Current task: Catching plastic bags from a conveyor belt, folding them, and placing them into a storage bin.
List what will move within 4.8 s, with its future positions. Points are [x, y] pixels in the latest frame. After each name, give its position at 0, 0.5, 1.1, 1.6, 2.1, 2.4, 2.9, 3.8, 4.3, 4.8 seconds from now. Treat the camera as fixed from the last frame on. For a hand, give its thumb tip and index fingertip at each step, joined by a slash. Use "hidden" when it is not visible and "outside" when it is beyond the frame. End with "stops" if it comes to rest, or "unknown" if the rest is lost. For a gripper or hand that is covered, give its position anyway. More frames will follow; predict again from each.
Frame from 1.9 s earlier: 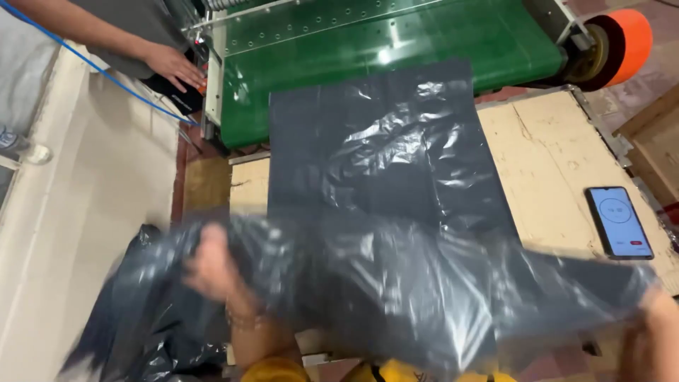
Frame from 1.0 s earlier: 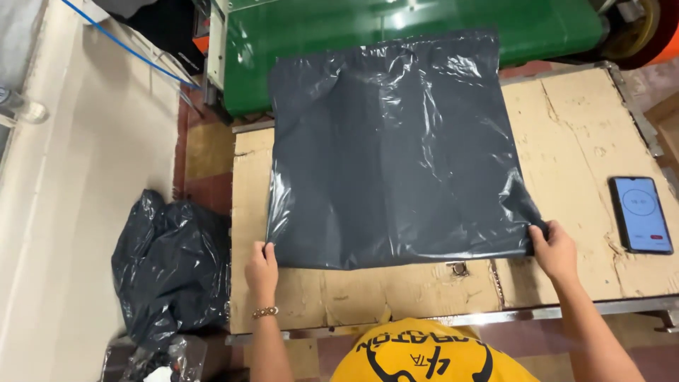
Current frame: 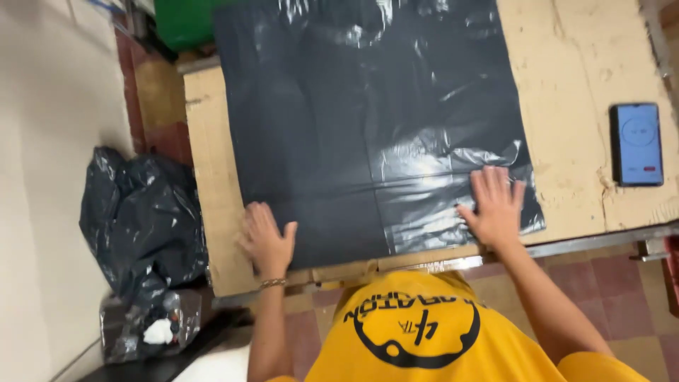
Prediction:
black plastic bags: [373, 122] [375, 126] [377, 126] [376, 130] [388, 154] [387, 154] [397, 163] [387, 164] [389, 139] [400, 172]
left hand: [303, 226]/[273, 204] [310, 148]/[281, 122] [305, 82]/[285, 66] [340, 61]/[346, 66] [206, 114]/[235, 107] [273, 90]/[247, 79] [260, 108]/[253, 90] [289, 129]/[271, 104] [232, 108]/[230, 104] [296, 239]/[296, 221]
right hand: [452, 211]/[469, 174] [445, 113]/[469, 77] [458, 12]/outside outside [504, 88]/[500, 81] [456, 70]/[451, 52] [469, 60]/[473, 38] [441, 101]/[447, 63] [507, 50]/[513, 43] [474, 213]/[479, 197]

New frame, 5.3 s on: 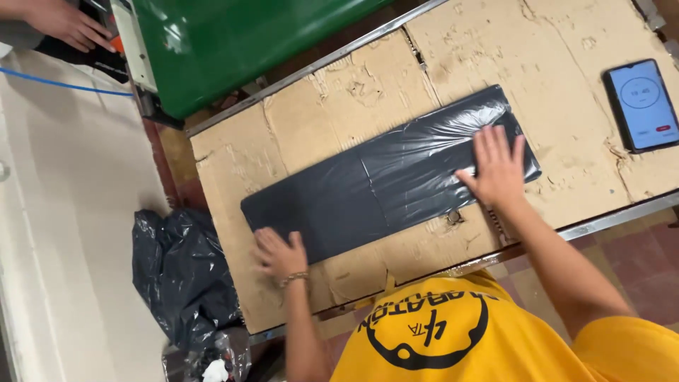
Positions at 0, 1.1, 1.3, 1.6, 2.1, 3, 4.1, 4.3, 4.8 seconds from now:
black plastic bags: [387, 178] [388, 203] [408, 216] [431, 178] [435, 179] outside outside outside outside
left hand: [307, 228]/[276, 220] [358, 277]/[351, 271] [377, 217]/[378, 223] [366, 185]/[367, 189] [384, 184]/[368, 189] outside outside outside [623, 175]/[612, 169]
right hand: [442, 177]/[463, 136] [362, 275]/[356, 252] [393, 271]/[389, 262] [452, 219]/[437, 218] [479, 194]/[486, 187] outside outside outside outside

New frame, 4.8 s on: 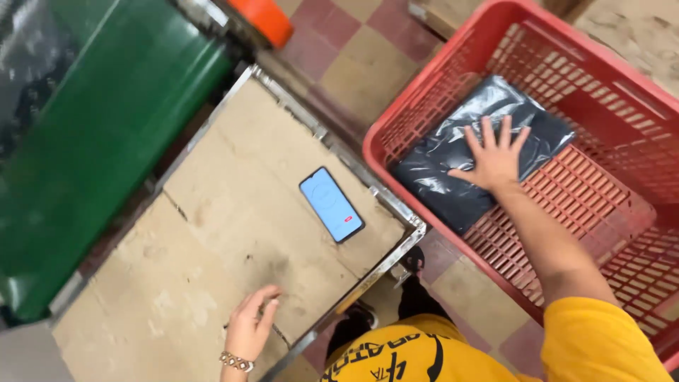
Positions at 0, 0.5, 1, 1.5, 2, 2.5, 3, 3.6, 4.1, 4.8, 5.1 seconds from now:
left hand: [277, 303]/[280, 292] [237, 362]/[241, 348] outside outside outside [207, 373]/[211, 361] [211, 353]/[213, 343] [203, 335]/[206, 330] [194, 329]/[194, 325] [108, 262]/[127, 252] [81, 271]/[107, 245]
right hand: [442, 177]/[454, 130] [435, 142]/[462, 98] [275, 225]/[275, 196] [297, 213]/[309, 198] [298, 222]/[309, 202] [312, 231]/[326, 205] [294, 220]/[294, 178] [317, 230]/[329, 195] [289, 263]/[295, 245] [243, 319]/[239, 296] [255, 297]/[255, 281]

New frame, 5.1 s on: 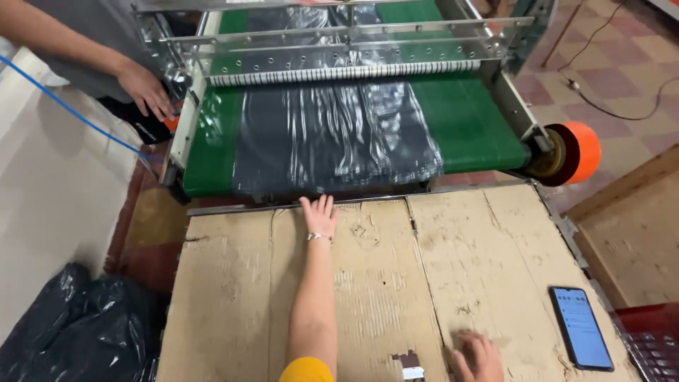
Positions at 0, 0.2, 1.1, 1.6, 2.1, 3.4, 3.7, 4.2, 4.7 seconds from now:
black plastic bags: [331, 111] [342, 146] outside [417, 290] [386, 316] [414, 231] [403, 222] [372, 230] [339, 254]
left hand: [302, 197]/[317, 194] [303, 214]/[312, 215] [243, 299]/[244, 285] [239, 321]/[223, 332] outside [344, 268]/[333, 241] [304, 246]/[287, 232] [263, 213]/[299, 220] [237, 245]/[233, 243]
right hand: [453, 348]/[458, 331] [468, 321]/[471, 307] outside [482, 296]/[481, 301] [510, 343]/[518, 344] [365, 276]/[369, 244] [423, 192]/[445, 180] [447, 200]/[449, 196] [470, 236]/[453, 233]

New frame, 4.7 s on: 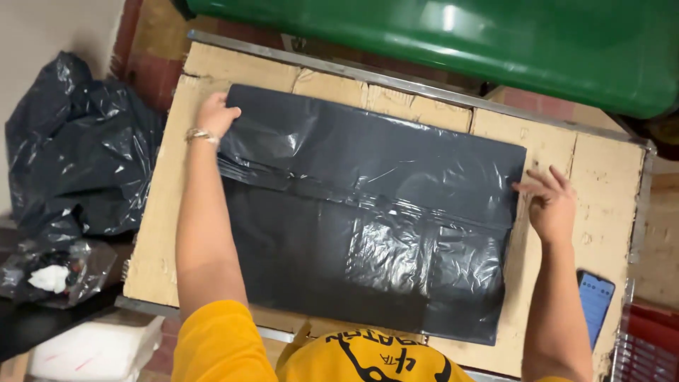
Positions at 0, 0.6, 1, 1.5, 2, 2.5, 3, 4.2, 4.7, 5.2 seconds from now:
black plastic bags: [366, 212] [364, 217] [353, 254] [356, 261] [361, 264] [330, 242] [337, 242] [381, 293] [437, 270] [441, 276]
left hand: [242, 103]/[238, 97] [262, 104]/[265, 85] [199, 170]/[207, 166] [218, 279]/[214, 290] [293, 298]/[278, 257] [233, 298]/[227, 274] [218, 291]/[219, 287] [380, 250]/[374, 257] [365, 239]/[360, 239] [390, 236]/[385, 228]
right hand: [526, 191]/[507, 180] [488, 151]/[497, 134] [542, 243]/[547, 245] [468, 328]/[468, 328] [378, 314]/[406, 277] [562, 316]/[616, 331] [545, 303]/[615, 316] [328, 377]/[322, 343] [413, 332]/[411, 323] [435, 344]/[442, 346]

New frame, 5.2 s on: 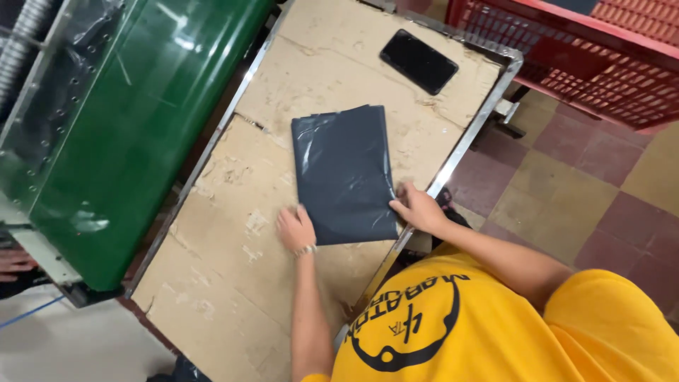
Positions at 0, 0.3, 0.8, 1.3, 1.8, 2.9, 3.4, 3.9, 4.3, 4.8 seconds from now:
black plastic bags: [345, 176] [348, 178] outside outside outside outside outside hidden hidden hidden
left hand: [298, 207]/[292, 209] [311, 166]/[299, 164] outside outside [487, 13]/[478, 13] outside unknown
right hand: [386, 204]/[398, 196] [395, 192]/[399, 182] outside outside outside outside [344, 119]/[340, 111] [332, 183]/[322, 159] [329, 186]/[322, 162] [324, 182]/[322, 161]

